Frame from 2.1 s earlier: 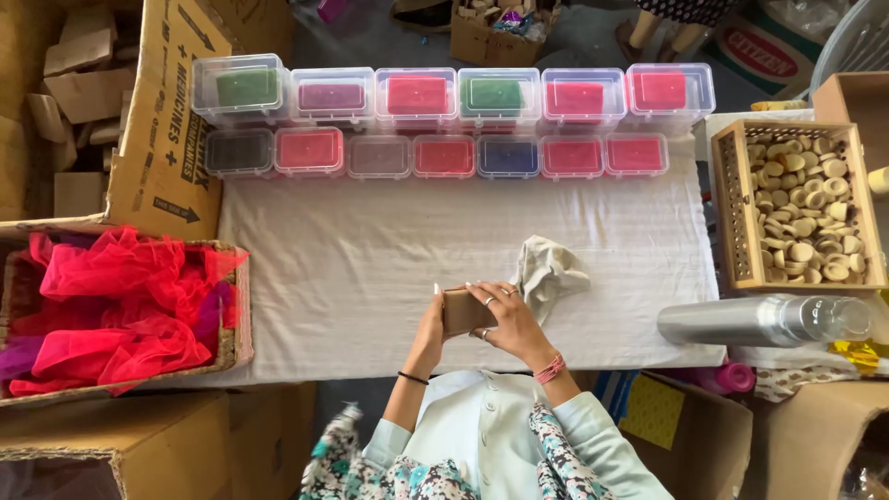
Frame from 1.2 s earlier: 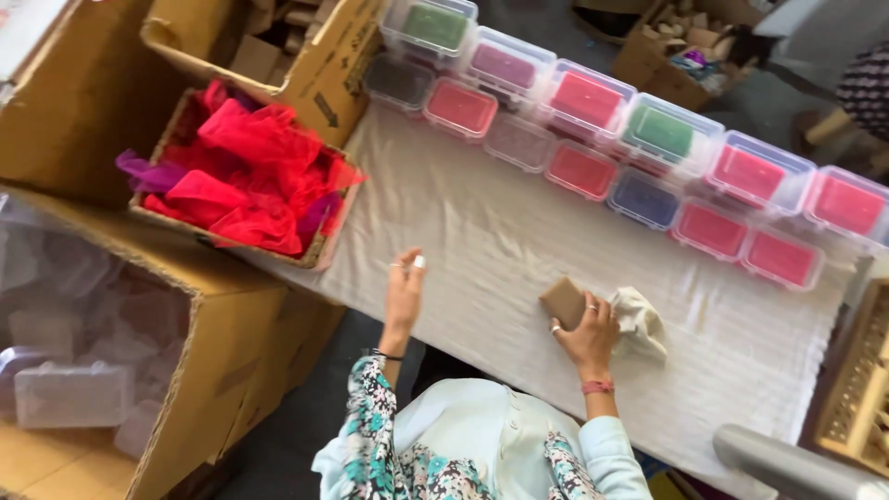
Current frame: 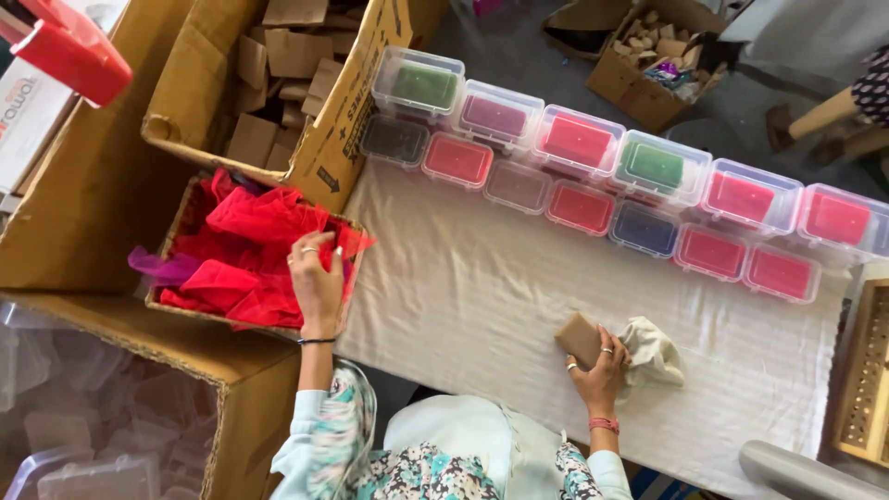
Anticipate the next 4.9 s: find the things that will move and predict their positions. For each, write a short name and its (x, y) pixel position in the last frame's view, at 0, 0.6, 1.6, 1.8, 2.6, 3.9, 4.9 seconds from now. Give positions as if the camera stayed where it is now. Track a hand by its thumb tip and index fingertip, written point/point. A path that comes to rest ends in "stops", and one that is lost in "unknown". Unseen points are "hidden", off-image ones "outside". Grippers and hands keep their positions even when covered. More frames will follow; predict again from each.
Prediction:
small brown rectangular block: (581, 340) (581, 342) (580, 342) (579, 344) (598, 351) (598, 351) (603, 345)
sheer red fabric piece: (261, 219) (274, 219) (287, 219) (329, 230) (597, 405) (529, 313) (615, 243)
left hand: (337, 252)/(329, 237) (274, 216)/(259, 217) (250, 245)/(229, 242) (280, 281)/(235, 277) (515, 349)/(523, 342) (446, 281)/(439, 276) (532, 305)/(529, 273)
right hand: (571, 356)/(601, 325) (571, 357)/(600, 325) (569, 363)/(600, 329) (570, 363)/(600, 331) (612, 391)/(602, 368) (642, 304)/(655, 291) (588, 366)/(619, 337)

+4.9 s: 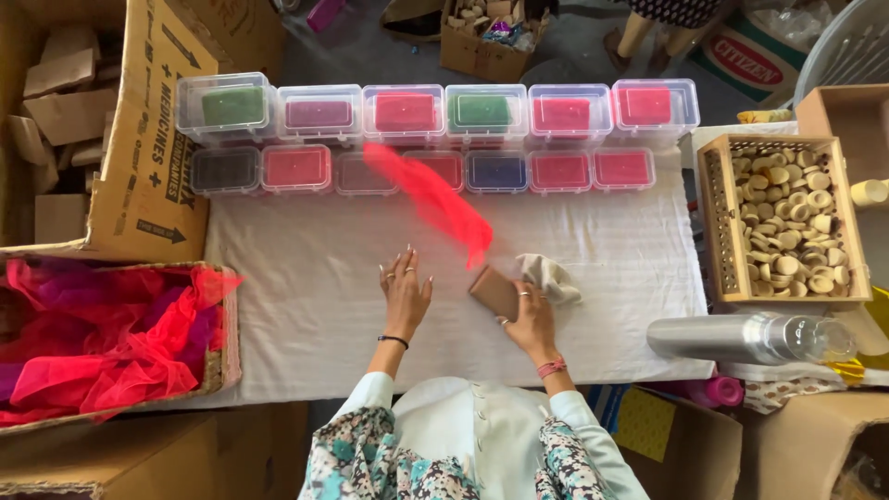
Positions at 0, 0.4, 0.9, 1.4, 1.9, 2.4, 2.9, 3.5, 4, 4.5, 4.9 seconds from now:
small brown rectangular block: (496, 293) (517, 285) (528, 289) stops
sheer red fabric piece: (438, 201) (438, 201) (438, 201) (452, 235) (410, 278) (397, 301) (408, 297) (304, 351) (466, 276) (454, 277) (448, 272)
left hand: (430, 281)/(416, 253) (437, 313)/(424, 290) (441, 301)/(433, 286) (422, 290)/(443, 283) (390, 293)/(398, 285) (338, 294)/(324, 298) (320, 275)/(322, 262) (189, 333)/(163, 323) (408, 247)/(384, 235) (396, 293)/(411, 292) (419, 292)/(414, 289)
right hand: (499, 317)/(514, 280) (488, 293)/(509, 256) (458, 287)/(464, 255) (458, 339)/(455, 314) (480, 367)/(479, 349) (479, 378)/(471, 372) (490, 377)/(481, 362) (419, 420)/(411, 428) (530, 327)/(518, 326) (515, 333)/(505, 334) (508, 311)/(502, 309)

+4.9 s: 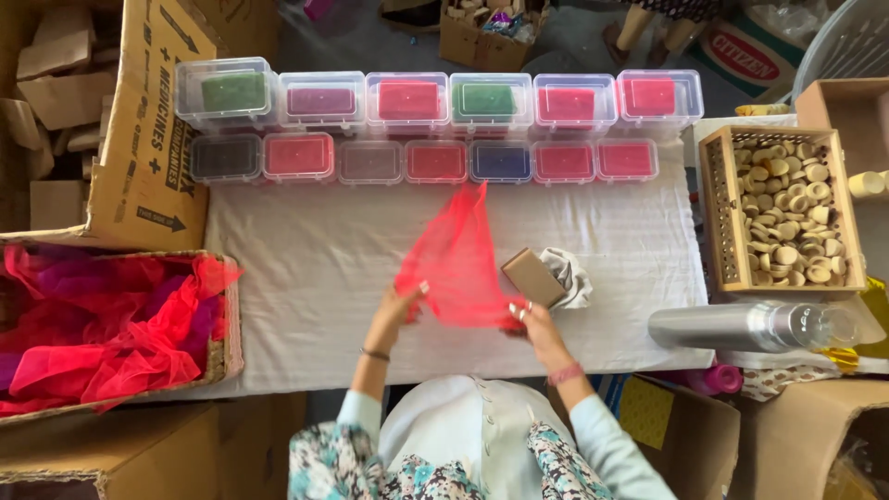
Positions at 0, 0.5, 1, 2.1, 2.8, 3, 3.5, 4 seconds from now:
small brown rectangular block: (533, 279) (533, 279) (533, 279) (527, 280) (529, 276) (574, 263) (449, 289) (451, 285)
sheer red fabric piece: (456, 267) (456, 176) (449, 259) stops
left hand: (426, 286)/(419, 284) (379, 224)/(374, 212) (385, 318)/(372, 310) (449, 345)/(433, 308) (450, 342)/(435, 307) (448, 343)/(430, 308) (448, 345)/(413, 312) (427, 351)/(427, 337)
right hand: (514, 306)/(507, 303) (529, 253)/(519, 246) (511, 318)/(508, 323) (524, 308)/(538, 269) (526, 300)/(542, 267) (550, 290)/(585, 269) (463, 305)/(457, 265) (471, 342)/(473, 311)

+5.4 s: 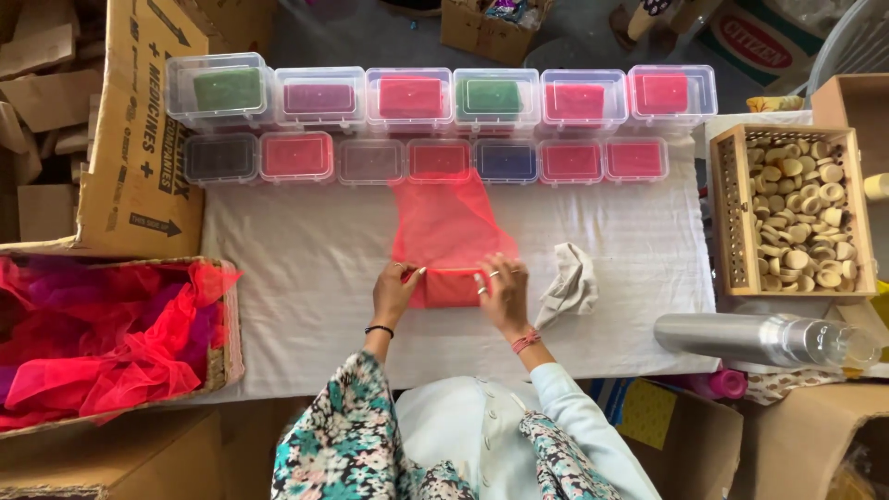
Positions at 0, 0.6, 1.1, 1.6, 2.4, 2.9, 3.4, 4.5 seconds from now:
small brown rectangular block: (453, 287) (453, 287) (453, 291) (454, 293) (462, 309) hidden hidden hidden
sheer red fabric piece: (449, 243) (448, 247) (446, 253) (440, 251) (448, 266) (435, 269) (436, 276) (442, 285)
left hand: (422, 270)/(416, 271) (368, 267)/(364, 255) (445, 312)/(449, 270) (447, 314)/(448, 273) (447, 329)/(450, 289) (448, 332)/(449, 292) (447, 334)/(451, 293) (449, 330)/(442, 292)
right hand: (482, 272)/(487, 260) (462, 271)/(460, 267) (465, 281)/(461, 270) (463, 314)/(460, 272) (512, 266)/(519, 248) (466, 251)/(475, 235) (453, 263)/(473, 240) (461, 301)/(459, 257)

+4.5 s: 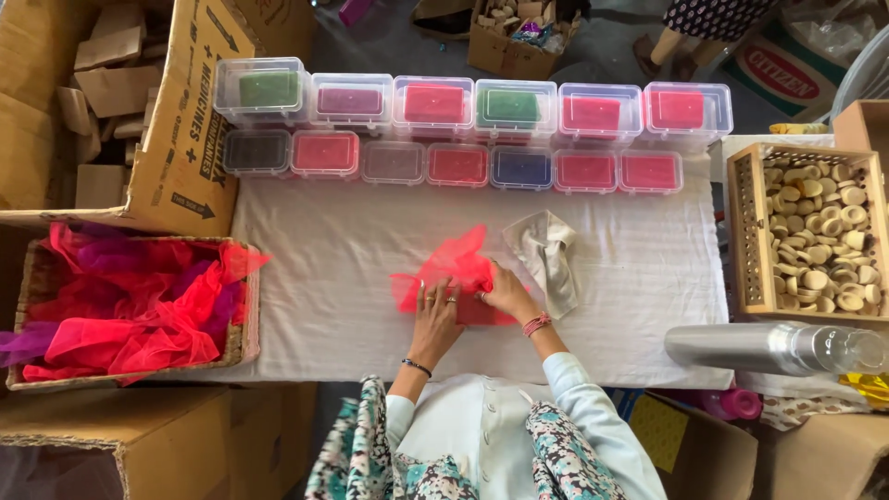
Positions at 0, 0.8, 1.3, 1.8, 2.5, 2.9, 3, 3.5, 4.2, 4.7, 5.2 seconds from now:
sheer red fabric piece: (458, 282) (459, 294) (468, 304) (465, 310) (462, 314) (473, 304) (475, 301) (476, 301) (469, 305) (472, 305) (474, 295)
left hand: (462, 326)/(458, 287) (474, 334)/(468, 306) (452, 305)/(459, 272) (444, 329)/(454, 297) (443, 333)/(452, 300) (455, 308)/(453, 302) (457, 301)/(456, 295) (474, 315)/(459, 286) (408, 302)/(408, 296) (532, 482)/(577, 438) unknown
right hand: (476, 298)/(477, 255) (490, 320)/(488, 294) (497, 336)/(480, 308) (492, 332)/(477, 307) (485, 327)/(482, 319) (493, 317)/(500, 301) (499, 308)/(500, 296) (504, 303)/(501, 297) (507, 329)/(504, 324) (508, 331)/(508, 328) (502, 338)/(508, 324)

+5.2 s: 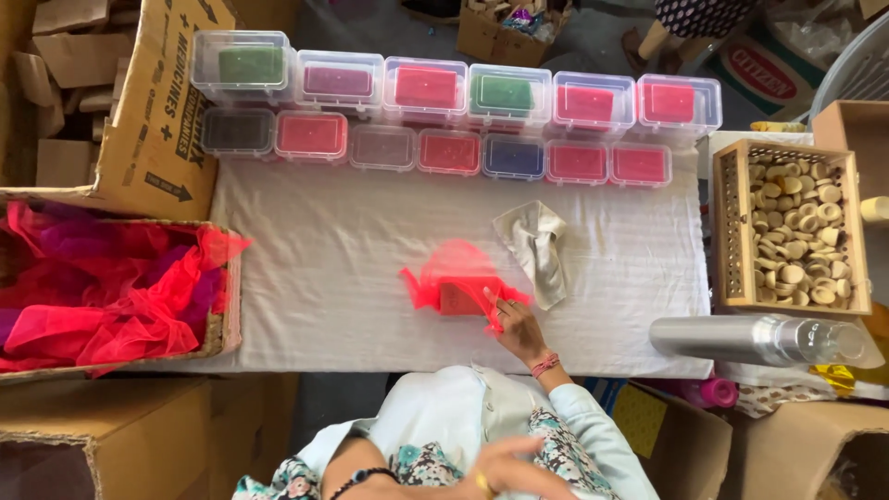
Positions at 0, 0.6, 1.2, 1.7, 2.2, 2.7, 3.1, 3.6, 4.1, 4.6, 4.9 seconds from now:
sheer red fabric piece: (463, 286) (464, 288) (468, 284) (471, 292) (465, 297) (465, 306) (463, 301) (460, 303) (454, 312) stops
right hand: (491, 329)/(496, 315) (492, 326)/(488, 294) (493, 321)/(487, 288) (495, 316)/(489, 304) (497, 314)/(488, 297) (498, 319)/(493, 305) (495, 301)/(489, 287) (500, 317)/(486, 304) (474, 328)/(480, 311) (465, 345)/(474, 315) (470, 338)/(477, 310)

